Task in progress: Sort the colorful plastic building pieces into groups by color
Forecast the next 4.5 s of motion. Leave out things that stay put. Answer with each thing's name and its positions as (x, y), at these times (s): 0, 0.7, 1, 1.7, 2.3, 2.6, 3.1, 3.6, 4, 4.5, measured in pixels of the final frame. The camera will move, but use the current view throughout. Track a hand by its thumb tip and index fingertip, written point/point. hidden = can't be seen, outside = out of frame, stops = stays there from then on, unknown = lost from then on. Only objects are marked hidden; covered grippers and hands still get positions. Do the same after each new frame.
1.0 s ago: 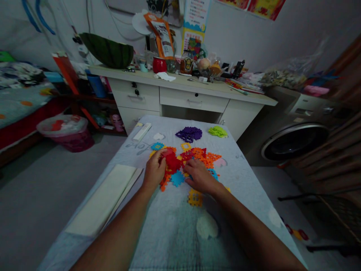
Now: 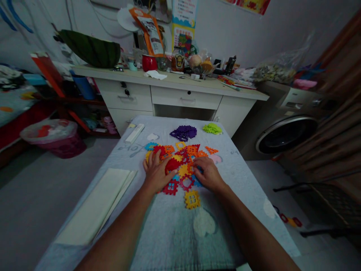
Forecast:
bunch of lime green building pieces: (212, 129) (212, 129) (211, 128) (208, 128) (194, 147) (181, 162) (183, 164) (181, 163) (176, 164) (181, 164)
few lime green building pieces: hidden hidden hidden hidden (213, 130) (213, 130) (211, 131) (214, 135) (207, 145) (193, 161)
left hand: (175, 170)/(171, 159) (165, 161)/(160, 152) (165, 161)/(161, 152) (164, 162)/(161, 152) (164, 160)/(161, 152) (168, 160)/(166, 148) (179, 171)/(178, 163) (168, 159)/(168, 156) (157, 155)/(157, 149) (179, 171)/(179, 159)
right hand: (194, 169)/(191, 167) (207, 146)/(206, 142) (208, 134)/(219, 123) (208, 134)/(210, 125) (193, 153)/(192, 144) (185, 150)/(181, 146) (207, 134)/(213, 127) (211, 139)/(215, 132) (207, 148)/(206, 144) (195, 168)/(187, 157)

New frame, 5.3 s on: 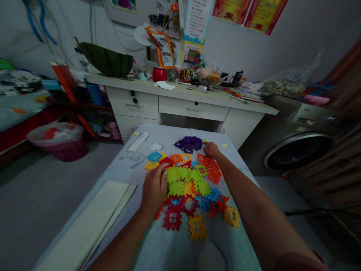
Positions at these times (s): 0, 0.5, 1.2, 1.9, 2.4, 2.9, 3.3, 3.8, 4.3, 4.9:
small lime green triangle piece: (205, 142) (203, 150) hidden hidden hidden hidden hidden hidden hidden hidden
bunch of purple building pieces: (189, 144) (189, 144) (189, 144) (186, 143) (186, 142) (181, 181) stops
few purple building pieces: hidden hidden hidden hidden hidden (189, 145) (187, 144) (184, 145) (190, 153) (193, 146)
left hand: (166, 172)/(168, 166) (188, 196)/(189, 191) (169, 177)/(172, 175) (164, 173)/(162, 167) (164, 173)/(162, 166) (164, 169)/(163, 166) (169, 171)/(164, 167) stops
right hand: (206, 148)/(203, 144) (205, 160)/(201, 153) (217, 173)/(214, 172) (183, 148)/(191, 132) (191, 149)/(191, 140) (183, 167)/(178, 153) (173, 152)/(181, 136) (186, 151)/(185, 141) (190, 153)/(191, 146) (191, 154)/(193, 144)

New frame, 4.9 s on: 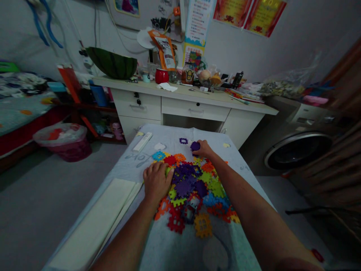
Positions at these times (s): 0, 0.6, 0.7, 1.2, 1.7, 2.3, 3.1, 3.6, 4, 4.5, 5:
bunch of purple building pieces: (186, 180) (186, 180) (186, 180) (186, 180) (186, 180) (191, 178) (195, 178) (196, 175) (197, 176) (196, 179) (195, 181)
few purple building pieces: (195, 146) (196, 155) (196, 169) hidden hidden hidden hidden hidden hidden hidden hidden
left hand: (171, 169)/(168, 166) (171, 170)/(168, 166) (171, 170)/(168, 166) (171, 169)/(168, 166) (171, 170)/(169, 166) (189, 190)/(187, 175) (190, 191)/(191, 182) (181, 184)/(183, 183) (183, 183)/(182, 172) (187, 186)/(183, 174) (191, 192)/(191, 181)
right hand: (193, 153)/(195, 144) (196, 155)/(194, 145) (196, 153)/(195, 147) (193, 145)/(192, 143) (187, 146)/(184, 143) (195, 187)/(192, 170) (203, 181)/(199, 174) (208, 187)/(202, 185) (208, 181)/(206, 172) (202, 185)/(199, 178) (198, 185)/(195, 177)

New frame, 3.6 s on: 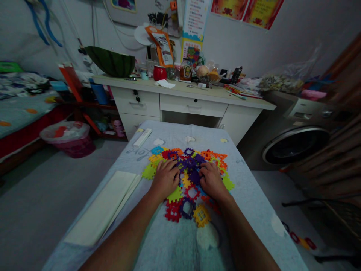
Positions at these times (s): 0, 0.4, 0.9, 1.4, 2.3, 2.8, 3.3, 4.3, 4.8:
left hand: (178, 175)/(180, 174) (180, 175)/(179, 165) (183, 177)/(180, 167) (187, 183)/(188, 173) (172, 170)/(171, 163) (176, 174)/(179, 168) (177, 172)/(181, 169) (174, 171)/(176, 166) (185, 183)/(187, 175)
right hand: (204, 178)/(198, 176) (203, 173)/(202, 165) (198, 176)/(195, 170) (193, 176)/(192, 169) (187, 188)/(185, 177) (203, 170)/(197, 166) (210, 166)/(207, 162) (199, 182)/(199, 168) (200, 178)/(197, 167)

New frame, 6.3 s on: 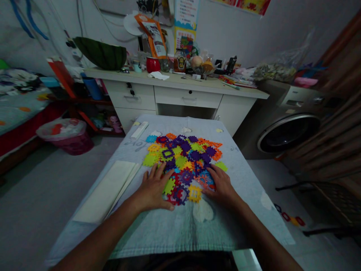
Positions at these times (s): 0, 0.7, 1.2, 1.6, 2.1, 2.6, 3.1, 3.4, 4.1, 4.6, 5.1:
left hand: (170, 207)/(174, 170) (178, 167)/(175, 148) (166, 153)/(160, 146) (166, 156)/(163, 149) (169, 151)/(168, 145) (170, 144)/(161, 136) (180, 152)/(177, 136) (186, 151)/(186, 140) (171, 201)/(169, 162) (182, 183)/(176, 159) (183, 168)/(178, 153)
right hand: (204, 190)/(207, 168) (190, 162)/(190, 143) (183, 147)/(183, 139) (189, 145)/(185, 144) (208, 141)/(206, 142) (205, 144)/(210, 142) (197, 149)/(199, 142) (195, 147)/(196, 140) (181, 133)/(185, 127) (180, 143)/(179, 137) (182, 146)/(178, 140)

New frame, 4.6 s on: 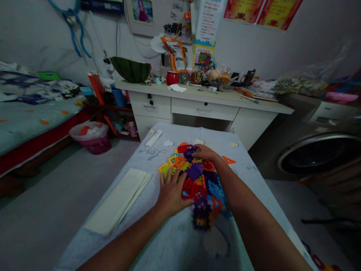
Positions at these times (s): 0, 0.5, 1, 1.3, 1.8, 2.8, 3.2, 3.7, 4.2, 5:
pile of colorful plastic building pieces: (195, 176) (195, 177) (198, 180) (197, 177) (192, 171) (194, 169) (196, 171) (197, 172) (195, 171) (194, 173)
left hand: (193, 202)/(188, 174) (195, 184)/(190, 167) (182, 196)/(181, 168) (187, 220)/(187, 176) (191, 192)/(187, 167) (189, 159)/(179, 145) (193, 165)/(189, 146) (183, 185)/(179, 158) (188, 185)/(182, 156) (189, 176)/(183, 151)
right hand: (192, 156)/(192, 149) (196, 161)/(191, 154) (224, 206)/(228, 170) (216, 207)/(220, 173) (205, 186)/(201, 164) (222, 164)/(230, 156) (217, 164)/(218, 157) (226, 157)/(232, 155) (210, 159)/(210, 155) (197, 160)/(195, 154)

